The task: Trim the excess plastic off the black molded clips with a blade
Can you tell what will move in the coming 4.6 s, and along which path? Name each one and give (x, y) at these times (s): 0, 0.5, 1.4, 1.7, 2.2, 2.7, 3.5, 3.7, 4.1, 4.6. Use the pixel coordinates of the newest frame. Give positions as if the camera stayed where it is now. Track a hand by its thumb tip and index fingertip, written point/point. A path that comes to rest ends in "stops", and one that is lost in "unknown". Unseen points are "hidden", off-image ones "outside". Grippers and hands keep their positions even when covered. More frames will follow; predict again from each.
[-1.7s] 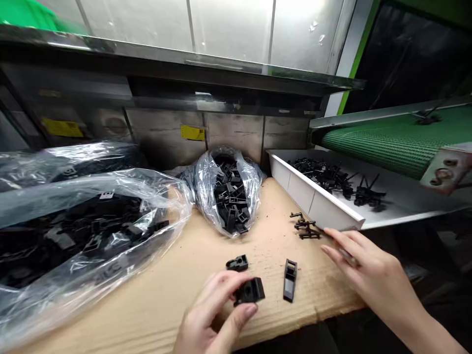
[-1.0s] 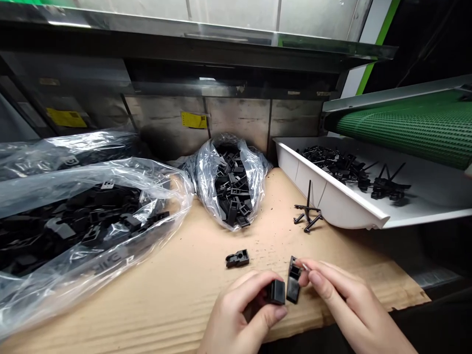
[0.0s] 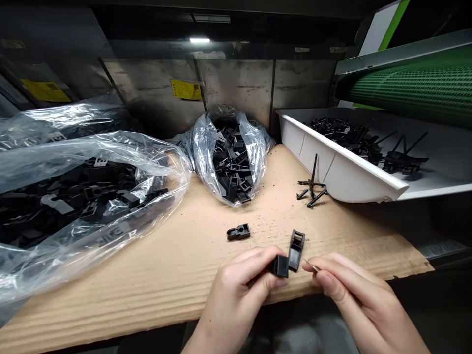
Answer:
black molded plastic clip: (279, 266) (280, 270) (264, 265) (267, 263) (268, 264) (268, 265) (275, 277) stops
thin metal trimming blade: (315, 268) (291, 266) (311, 261) (297, 264) (285, 262) (285, 264) (289, 276) (289, 277) (290, 282) (290, 281)
left hand: (283, 273)/(296, 265) (280, 277)/(294, 271) (275, 278)/(281, 277) (273, 267)/(279, 254) (273, 272)/(281, 259) (273, 268)/(283, 262) (281, 282)/(289, 292) (279, 280)/(290, 285) (280, 280)/(291, 283) (280, 282)/(293, 282)
right hand: (319, 276)/(303, 279) (299, 267)/(309, 300) (309, 267)/(292, 268) (307, 280)/(294, 268) (295, 275)/(279, 262) (295, 277)/(280, 265) (289, 284)/(288, 305) (290, 284)/(285, 302) (291, 290)/(293, 314) (286, 290)/(292, 317)

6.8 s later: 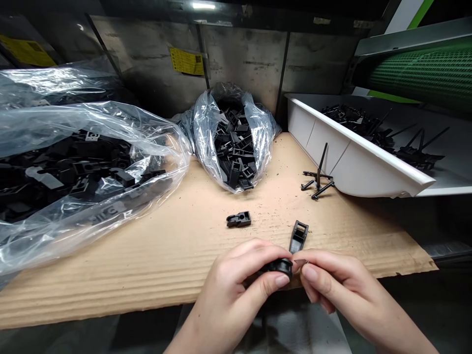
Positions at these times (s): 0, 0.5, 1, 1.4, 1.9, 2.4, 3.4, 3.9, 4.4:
thin metal trimming blade: (301, 263) (319, 264) (307, 265) (295, 275) (295, 269) (294, 269) (302, 261) (296, 266) (295, 268)
left hand: (284, 277)/(301, 264) (286, 276)/(299, 281) (280, 265)/(291, 254) (278, 268)/(288, 260) (283, 270)/(292, 272) (282, 272)/(292, 271) (289, 280)/(300, 282) (283, 278)/(299, 274) (284, 278)/(297, 274)
right hand: (299, 267)/(283, 275) (288, 261)/(299, 281) (311, 270)/(289, 247) (302, 289)/(285, 277) (298, 282)/(285, 276) (299, 282)/(285, 274) (306, 272)/(291, 264) (303, 270)/(294, 290) (302, 272)/(297, 295)

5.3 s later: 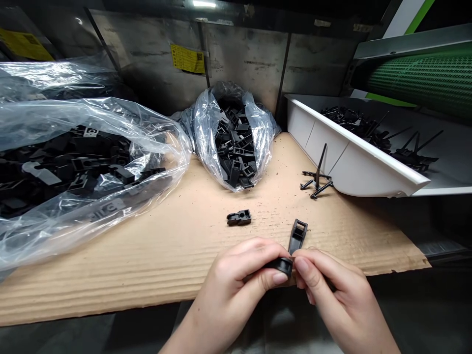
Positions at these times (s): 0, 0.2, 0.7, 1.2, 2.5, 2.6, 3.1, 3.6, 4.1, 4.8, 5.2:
black molded plastic clip: (281, 265) (281, 264) (280, 263) (280, 262) (279, 258) (280, 258) (281, 263) (282, 265) (284, 265) (286, 271) (291, 282)
thin metal trimming blade: (293, 259) (296, 260) (296, 264) (294, 263) (297, 262) (295, 264) (292, 269) (292, 269) (294, 267) (296, 265) (300, 278)
left hand: (284, 273)/(299, 268) (283, 274)/(298, 273) (285, 272)/(296, 268) (283, 273)/(297, 266) (281, 264)/(294, 258) (281, 264)/(295, 257) (282, 269)/(299, 269) (281, 268)/(298, 268) (280, 267)/(298, 264) (276, 273)/(295, 264) (286, 285)/(303, 281)
right hand: (300, 263)/(297, 287) (301, 264)/(293, 281) (302, 272)/(292, 283) (296, 270)/(283, 271) (303, 272)/(288, 270) (300, 276)/(288, 271) (297, 279)/(282, 277) (297, 278)/(284, 281) (290, 331)/outside (302, 274)/(292, 286) (303, 278)/(331, 330)

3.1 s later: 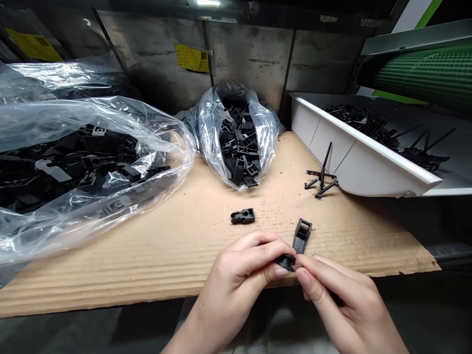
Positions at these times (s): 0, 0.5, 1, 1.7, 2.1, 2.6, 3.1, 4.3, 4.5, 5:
black molded plastic clip: (285, 262) (286, 263) (288, 264) (290, 269) (295, 281) (287, 266) stops
thin metal trimming blade: (296, 267) (296, 268) (298, 266) (300, 264) (304, 276) (343, 300) (327, 282) (301, 265) (302, 261) (303, 261)
left hand: (286, 268)/(303, 268) (285, 267)/(303, 267) (284, 266)/(303, 263) (280, 271)/(300, 263) (290, 284)/(308, 279) (288, 274)/(298, 268) (291, 275)/(303, 271) (290, 275)/(298, 270) stops
right hand: (301, 278)/(286, 275) (301, 276)/(288, 280) (294, 329)/outside (306, 273)/(296, 285) (307, 277)/(336, 330) (313, 273)/(302, 275) (302, 260)/(293, 262) (303, 277)/(285, 264) (301, 268)/(284, 262) (300, 264)/(284, 258)

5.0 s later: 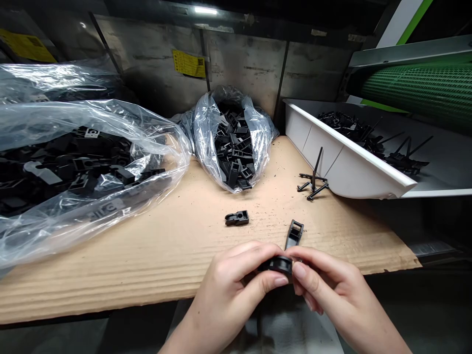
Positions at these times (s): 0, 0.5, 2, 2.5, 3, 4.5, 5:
thin metal trimming blade: (294, 261) (295, 260) (294, 260) (296, 260) (293, 256) (318, 284) (325, 286)
left hand: (283, 277)/(290, 267) (285, 276)/(292, 263) (285, 276)/(292, 263) (285, 277)/(293, 264) (282, 278)/(293, 266) (282, 274)/(295, 264) (281, 268)/(285, 240)
right hand: (292, 264)/(277, 258) (292, 263)/(277, 258) (292, 262)/(278, 258) (292, 268)/(278, 260) (289, 259)/(280, 259) (291, 281)/(285, 274) (297, 272)/(291, 262)

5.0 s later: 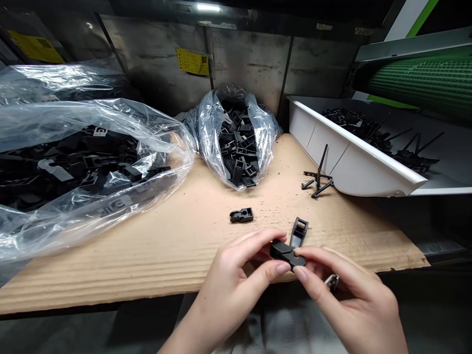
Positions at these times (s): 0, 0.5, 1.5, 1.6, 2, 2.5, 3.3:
black molded plastic clip: (287, 255) (276, 251) (285, 253) (286, 255) (278, 246) (284, 253) (284, 253)
thin metal trimming blade: (331, 282) (319, 288) (332, 287) (331, 289) (327, 276) (322, 262) (332, 280)
left hand: (287, 263)/(290, 236) (279, 264)/(282, 234) (280, 266)/(296, 242) (284, 269)/(296, 243) (276, 257)/(284, 226) (281, 262)/(298, 245) (281, 266)/(295, 252)
right hand: (302, 268)/(297, 258) (291, 277)/(279, 263) (305, 272)/(289, 250) (302, 271)/(289, 254) (311, 268)/(292, 249) (296, 254)/(289, 251) (307, 261)/(293, 264)

